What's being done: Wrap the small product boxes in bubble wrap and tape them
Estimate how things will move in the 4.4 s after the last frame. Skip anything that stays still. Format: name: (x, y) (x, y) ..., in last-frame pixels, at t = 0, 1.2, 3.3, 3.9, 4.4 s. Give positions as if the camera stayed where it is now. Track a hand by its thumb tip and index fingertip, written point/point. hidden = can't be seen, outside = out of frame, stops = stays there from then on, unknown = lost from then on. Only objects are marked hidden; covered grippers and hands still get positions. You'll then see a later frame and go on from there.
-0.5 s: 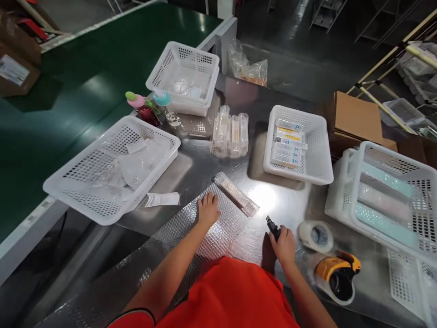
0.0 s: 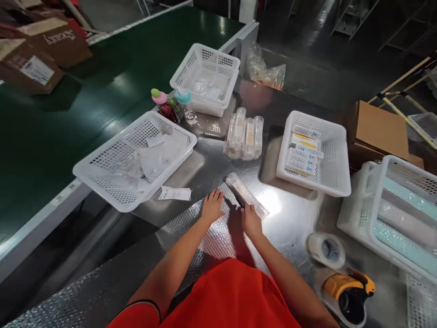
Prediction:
black utility knife: (241, 201) (291, 252) (299, 248) stops
yellow tape dispenser: (348, 293) (348, 293) (348, 293) (351, 297) (272, 225)
clear bubble wrap sheet: (218, 223) (226, 223) (235, 207) (240, 206) (237, 205)
slim beige product box: (247, 196) (247, 196) (243, 199) (244, 204) (239, 203)
left hand: (222, 212)/(224, 193) (222, 212)/(224, 198) (243, 199)/(245, 195) (241, 210)/(246, 204) (239, 208)/(242, 208)
right hand: (245, 210)/(244, 207) (279, 240)/(283, 231) unknown

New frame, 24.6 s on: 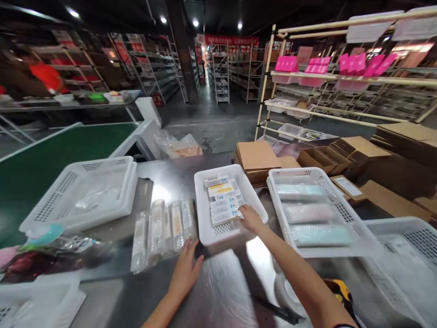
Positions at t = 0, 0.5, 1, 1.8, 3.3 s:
bunch of three white and blue product boxes: (225, 211) (222, 210) (222, 214) (185, 295) (192, 282)
left hand: (199, 254)/(199, 241) (209, 257)/(212, 232) (210, 257)/(213, 232) (148, 299)/(151, 297) (170, 264)/(174, 260)
right hand: (242, 218)/(238, 211) (226, 223)/(216, 204) (226, 227)/(217, 205) (189, 325)/(181, 274) (226, 202)/(226, 198)

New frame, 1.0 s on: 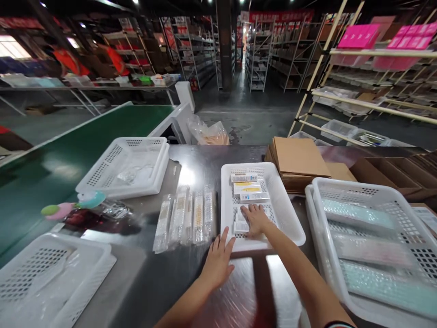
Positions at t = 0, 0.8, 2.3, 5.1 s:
bunch of three white and blue product boxes: (247, 220) (198, 304) (207, 290) (211, 286)
white and blue product box: (254, 196) (254, 196) (247, 200) (212, 313)
white and yellow product box: (247, 188) (247, 188) (247, 188) (245, 202)
left hand: (228, 265)/(235, 239) (162, 294)/(166, 289) (187, 261)/(191, 256) (207, 318)/(212, 295)
right hand: (249, 236)/(243, 207) outside/(197, 276) (253, 207)/(253, 201) (247, 213)/(246, 192)

